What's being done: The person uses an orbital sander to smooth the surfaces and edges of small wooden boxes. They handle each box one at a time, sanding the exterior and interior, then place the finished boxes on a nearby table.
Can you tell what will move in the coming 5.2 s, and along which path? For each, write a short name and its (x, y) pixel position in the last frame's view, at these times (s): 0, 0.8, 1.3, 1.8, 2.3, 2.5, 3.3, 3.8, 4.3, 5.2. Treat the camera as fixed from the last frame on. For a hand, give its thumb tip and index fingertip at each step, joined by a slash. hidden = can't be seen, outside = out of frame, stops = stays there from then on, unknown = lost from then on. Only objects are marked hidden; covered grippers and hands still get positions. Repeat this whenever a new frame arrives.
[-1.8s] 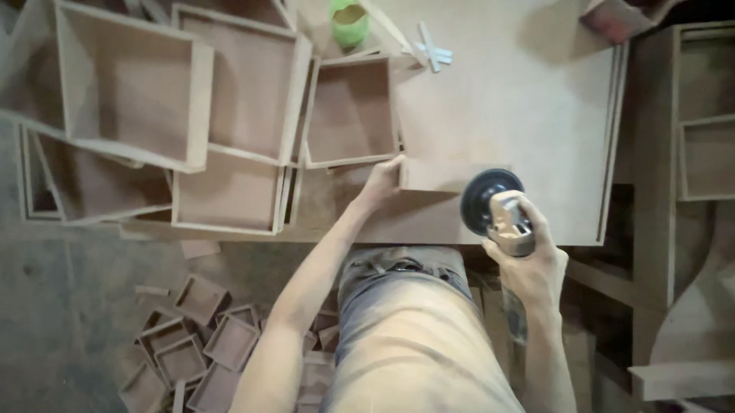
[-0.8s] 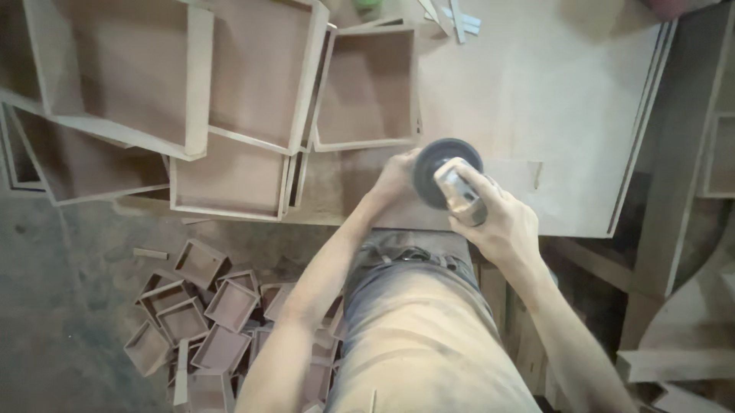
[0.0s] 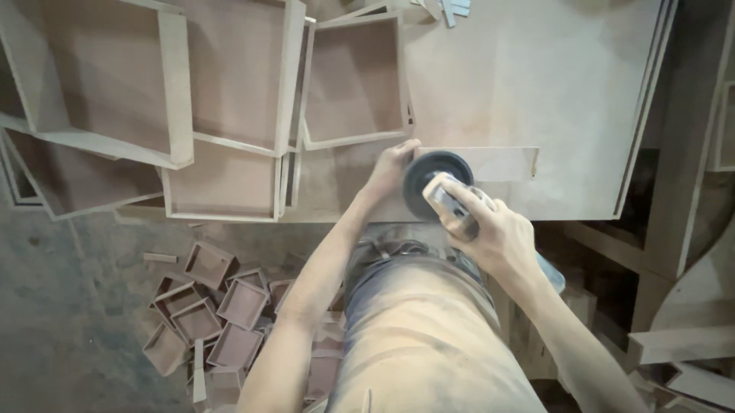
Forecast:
handheld sander with black disc: (452, 204) (489, 188) (507, 194) (478, 211) (602, 261) (618, 305) (476, 218) (467, 192) (438, 202) (592, 285)
small square wooden box: (478, 165) (468, 165) (459, 171) (463, 168) (462, 174) (478, 184) (436, 164) (440, 162) (450, 161) (447, 186)
left hand: (424, 159)/(424, 148) (425, 171)/(423, 156) (423, 171)/(421, 160) (423, 174)/(419, 161) (421, 174)/(421, 163) (434, 196)/(433, 175) (392, 178)/(393, 163) (392, 172)/(393, 164) (393, 175)/(394, 170) (436, 191)/(442, 176)
right hand: (453, 231)/(452, 181) (481, 207)/(500, 160) (494, 208)/(522, 168) (461, 234)/(487, 188) (569, 260)/(634, 241) (585, 294)/(653, 296) (459, 238)/(485, 188) (462, 217)/(472, 164) (432, 233)/(436, 182) (562, 283)/(628, 273)

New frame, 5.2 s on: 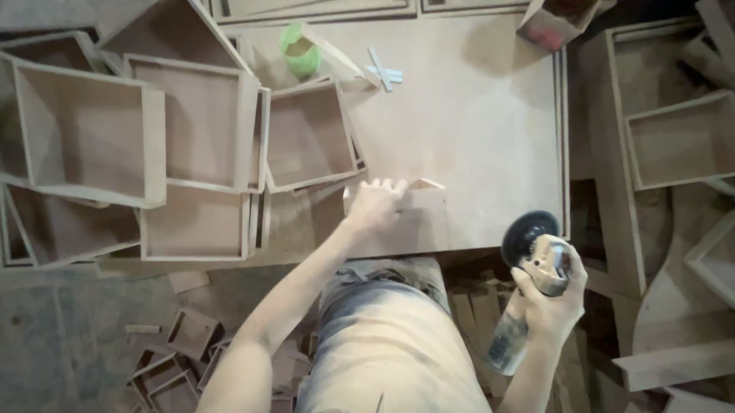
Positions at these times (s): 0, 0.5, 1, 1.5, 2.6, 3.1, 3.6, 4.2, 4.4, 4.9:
handheld sander with black disc: (541, 267) (448, 215) (370, 205) (427, 209) (526, 278) (541, 261) (453, 178) (400, 135) (427, 133) (472, 146)
small square wooden box: (402, 201) (392, 180) (395, 179) (391, 187) (376, 199) (423, 181) (416, 172) (417, 177) (408, 181) (405, 177)
left hand: (392, 207)/(396, 193) (352, 194)/(353, 183) (346, 192)/(349, 184) (353, 198)/(352, 191) (391, 210)/(392, 185) (389, 202)/(394, 202) (382, 195)/(372, 199) (375, 205)/(368, 205) (369, 205)/(363, 208) (371, 196)/(362, 204)
right hand: (515, 270)/(568, 249) (430, 237)/(459, 190) (369, 230)/(365, 184) (418, 231)/(434, 186) (501, 280)/(548, 263) (514, 263)/(566, 244) (437, 193)/(461, 157) (393, 151)/(397, 119) (418, 150)/(428, 114) (454, 162)/(477, 127)

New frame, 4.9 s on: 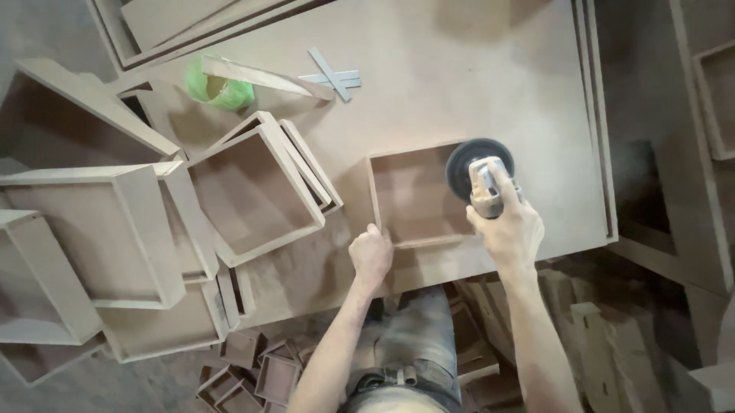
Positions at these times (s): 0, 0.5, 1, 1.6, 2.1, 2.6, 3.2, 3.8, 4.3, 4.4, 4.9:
handheld sander with black disc: (488, 188) (496, 270) (506, 292) (417, 239) (429, 247) (487, 270) (533, 194) (486, 162) (522, 227) (502, 250) (555, 331)
small square wooden box: (421, 195) (420, 192) (420, 183) (455, 173) (454, 172) (455, 173) (441, 183) (448, 187) (453, 181) (452, 178) (447, 177)
left hand: (384, 227)/(376, 236) (388, 228)/(377, 236) (399, 140)/(398, 141) (414, 141)/(413, 144) (412, 138)/(410, 141) (410, 141)/(408, 148) (403, 156)/(400, 150) (396, 175)/(399, 163) (397, 168)/(401, 158) (398, 164)/(402, 153) (487, 201)/(485, 196)
right hand: (468, 209)/(493, 162) (472, 284)/(506, 255) (481, 299)/(521, 277) (405, 262)/(414, 226) (415, 269)/(426, 230) (471, 287)/(493, 252) (504, 208)/(545, 172) (467, 184)/(489, 143) (499, 242)/(534, 209) (484, 264)/(510, 236) (529, 333)/(576, 317)

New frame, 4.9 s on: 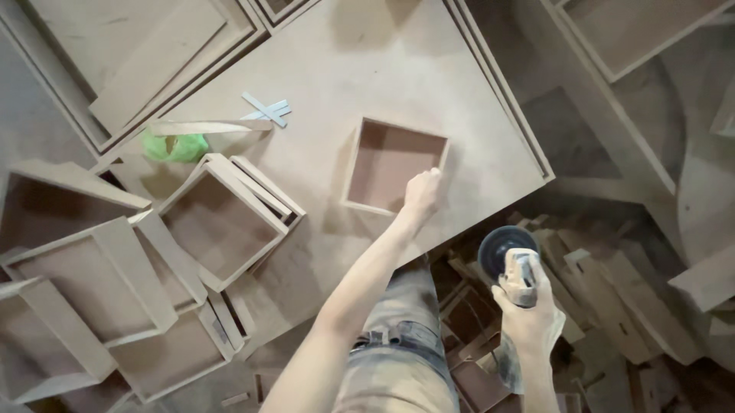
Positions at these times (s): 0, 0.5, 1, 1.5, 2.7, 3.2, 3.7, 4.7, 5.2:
handheld sander with black disc: (518, 278) (500, 265) (378, 197) (335, 176) (461, 261) (397, 238) (349, 208) (477, 137) (370, 116)
small square wooden box: (395, 169) (367, 166) (374, 176) (388, 176) (377, 174) (388, 154) (381, 152) (376, 157) (375, 170)
left hand: (439, 179)/(436, 176) (385, 209)/(387, 213) (350, 215)/(346, 226) (364, 225)/(363, 235) (352, 160)/(336, 137) (347, 142)/(345, 147) (336, 137)/(339, 140) (332, 140)/(334, 142) (331, 147)/(332, 140)
right hand: (495, 288)/(534, 258) (477, 274)/(514, 244) (371, 219)/(374, 177) (339, 193)/(325, 162) (444, 274)/(468, 242) (391, 258)/(394, 224) (347, 235)/(342, 197) (461, 157)/(484, 116) (363, 140)/(364, 96)

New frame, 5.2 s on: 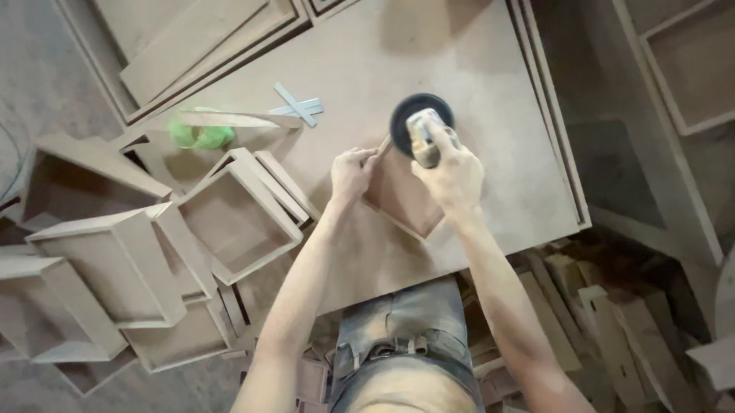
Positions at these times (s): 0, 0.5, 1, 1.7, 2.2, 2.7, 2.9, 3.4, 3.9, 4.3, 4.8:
handheld sander with black disc: (427, 140) (498, 195) (564, 271) (576, 271) (546, 274) (508, 287) (481, 293) (540, 330) (558, 324) (468, 308) (352, 295)
small square wooden box: (413, 187) (419, 178) (405, 175) outside hidden hidden hidden hidden hidden hidden hidden
small square wooden box: (237, 223) (237, 223) (237, 223) (237, 223) (237, 223) (273, 221) (250, 236) (346, 259) (378, 294) (372, 269) (372, 258)
left hand: (372, 156)/(374, 148) (375, 157)/(379, 149) (365, 159)/(364, 150) outside (421, 112)/(422, 110) (330, 248)/(318, 234) (315, 252)/(307, 242) (357, 252)/(335, 246) (372, 273)/(374, 249) (364, 256)/(357, 245) (371, 247)/(365, 232)
right hand: (414, 163)/(427, 118) (477, 211)/(505, 176) (537, 274)/(589, 256) (549, 275)/(600, 258) (520, 286)/(569, 258) (482, 291)/(531, 263) (456, 300)/(507, 271) (507, 326)/(578, 324) (526, 325)/(598, 320) (441, 316)/(489, 289) (360, 322)/(340, 280)

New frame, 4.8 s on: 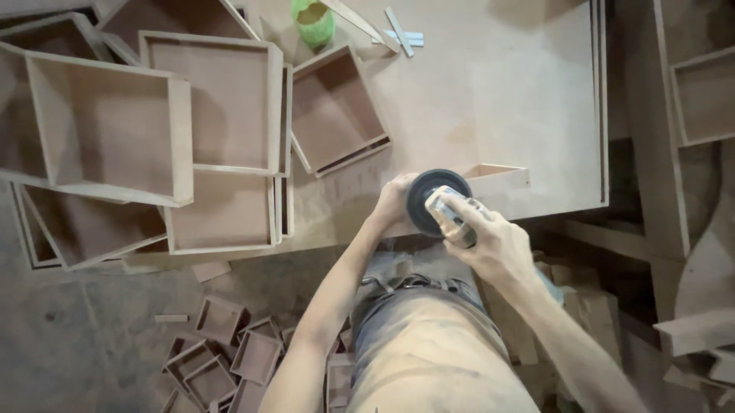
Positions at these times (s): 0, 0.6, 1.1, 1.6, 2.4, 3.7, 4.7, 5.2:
handheld sander with black disc: (452, 216) (462, 218) (517, 210) (466, 218) (498, 213) (465, 229) (597, 271) (495, 215)
small square wooden box: (475, 186) (472, 179) (468, 177) (472, 176) (465, 185) (463, 183) (481, 201) (456, 176)
left hand: (426, 198)/(424, 182) (420, 196)/(418, 188) (421, 199)/(416, 190) (413, 199)/(417, 192) (406, 201)/(407, 194) (408, 202)/(406, 191) (458, 207)/(469, 178) (412, 188)/(409, 169)
right hand: (448, 246)/(449, 197) (461, 247)/(463, 199) (499, 235)/(520, 185) (469, 247)/(461, 200) (491, 234)/(503, 190) (463, 252)/(465, 211) (566, 276)/(623, 250) (479, 241)/(500, 190)

